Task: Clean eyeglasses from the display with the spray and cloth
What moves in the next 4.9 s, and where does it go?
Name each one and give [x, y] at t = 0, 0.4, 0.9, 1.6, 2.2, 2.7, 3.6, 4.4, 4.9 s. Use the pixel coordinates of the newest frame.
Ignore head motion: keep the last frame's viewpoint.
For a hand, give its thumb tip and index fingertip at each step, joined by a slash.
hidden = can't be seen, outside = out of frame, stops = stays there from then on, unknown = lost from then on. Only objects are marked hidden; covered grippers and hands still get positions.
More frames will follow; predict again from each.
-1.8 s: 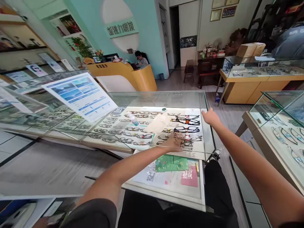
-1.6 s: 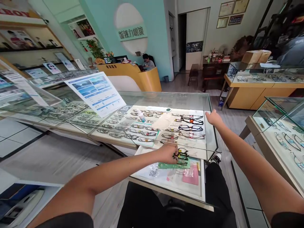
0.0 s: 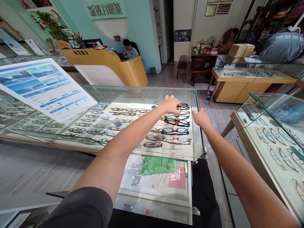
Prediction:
glass display case door: [131, 189] [131, 189] [131, 189] [131, 189] [131, 189] [131, 189] [131, 189] [160, 158] [159, 168]
left hand: [179, 114]/[178, 109] [180, 113]/[177, 110] [180, 106]/[177, 111] [181, 110]/[178, 112] [178, 122]/[177, 122] [178, 124]/[176, 125] [111, 157]/[113, 155] [133, 149]/[139, 139] [102, 168]/[101, 168]
right hand: [194, 111]/[201, 109] [195, 111]/[201, 109] [195, 111]/[201, 109] [194, 111]/[200, 109] [195, 111]/[200, 110] [195, 111]/[200, 110] [193, 111]/[202, 110] [195, 113]/[201, 118] unknown

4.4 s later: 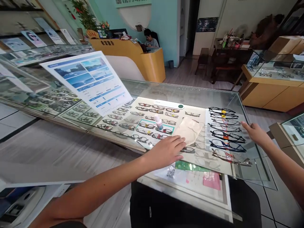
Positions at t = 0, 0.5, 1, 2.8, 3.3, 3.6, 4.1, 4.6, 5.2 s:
beige cleaning cloth: [189, 130] [189, 130] [189, 130] [189, 130] [189, 130] [189, 130] [187, 133] [158, 128] [132, 124]
white drawer with papers: [190, 184] [190, 184] [190, 184] [190, 184] [185, 178] [185, 183] stops
glass display case door: [195, 165] [192, 176] [189, 178] [167, 168] [170, 177] [179, 192] stops
black eyeglasses with red tag: [188, 150] [188, 150] [188, 150] [188, 150] [188, 150] [188, 150] [188, 150] [182, 147] [179, 169]
left hand: [184, 158]/[187, 146] [152, 172]/[149, 171] [151, 171]/[146, 174] [152, 166]/[152, 168] [148, 183]/[146, 185] [165, 177]/[153, 180] [182, 140]/[181, 141] unknown

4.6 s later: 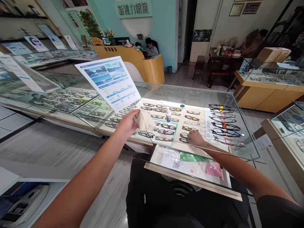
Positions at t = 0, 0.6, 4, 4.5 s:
beige cleaning cloth: [166, 120] [142, 118] stops
black eyeglasses with red tag: [186, 139] [185, 156] [195, 129] [195, 129]
dark eyeglasses with yellow tag: [192, 118] [192, 118] hidden [178, 166]
right hand: [188, 140]/[189, 140] [191, 156]/[189, 155] unknown

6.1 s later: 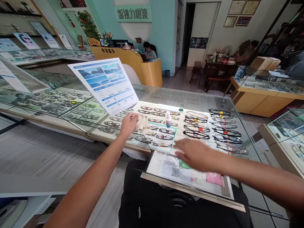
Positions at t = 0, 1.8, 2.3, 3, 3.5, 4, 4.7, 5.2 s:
red eyeglasses with yellow tag: hidden hidden hidden [174, 159] [193, 129] [195, 107] [196, 109] [198, 108]

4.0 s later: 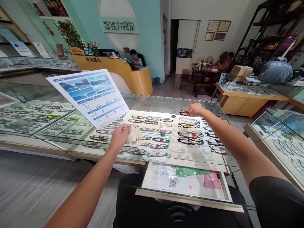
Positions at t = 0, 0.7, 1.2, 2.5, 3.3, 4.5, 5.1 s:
glass display case door: [186, 188] [186, 188] [186, 188] [163, 159] [168, 155] stops
clear pink eyeglasses: [220, 150] [220, 150] [220, 150] [220, 150] [220, 150] [216, 138] [216, 135]
black eyeglasses with red tag: [190, 141] [190, 141] [190, 141] [190, 141] [190, 141] [191, 131] [191, 129]
brown eyeglasses with red tag: [191, 134] [191, 134] [191, 134] [191, 134] [191, 134] [192, 126] [192, 124]
left hand: [130, 126]/[130, 129] [132, 126]/[131, 129] [131, 123]/[131, 130] [157, 158]/[151, 139] [193, 144]/[195, 137] [190, 134]/[192, 131] [194, 129]/[194, 126]
right hand: [188, 114]/[189, 113] [189, 116]/[189, 115] [201, 132]/[199, 129] [234, 166]/[242, 150] [226, 152]/[225, 148] [222, 140]/[219, 137] [221, 136]/[218, 134]

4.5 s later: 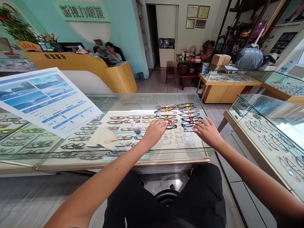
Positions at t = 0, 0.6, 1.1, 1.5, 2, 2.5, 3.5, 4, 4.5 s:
clear pink eyeglasses: [191, 129] [191, 127] [191, 127] [191, 127] [191, 127] [192, 126] [192, 126] [193, 128] [178, 116]
left hand: [165, 129]/[167, 126] [168, 124]/[169, 121] [165, 111]/[167, 112] [166, 113]/[167, 115] [186, 113]/[185, 112] [191, 112]/[190, 113] [191, 113]/[190, 111] [181, 115]/[180, 119] [139, 130]/[133, 126]
right hand: [196, 130]/[193, 128] [194, 127]/[193, 126] [195, 126]/[193, 125] [195, 126]/[193, 126] [195, 126]/[193, 125] [195, 125]/[193, 125] [194, 125]/[193, 126] [195, 126]/[194, 127] [177, 116]/[177, 117]

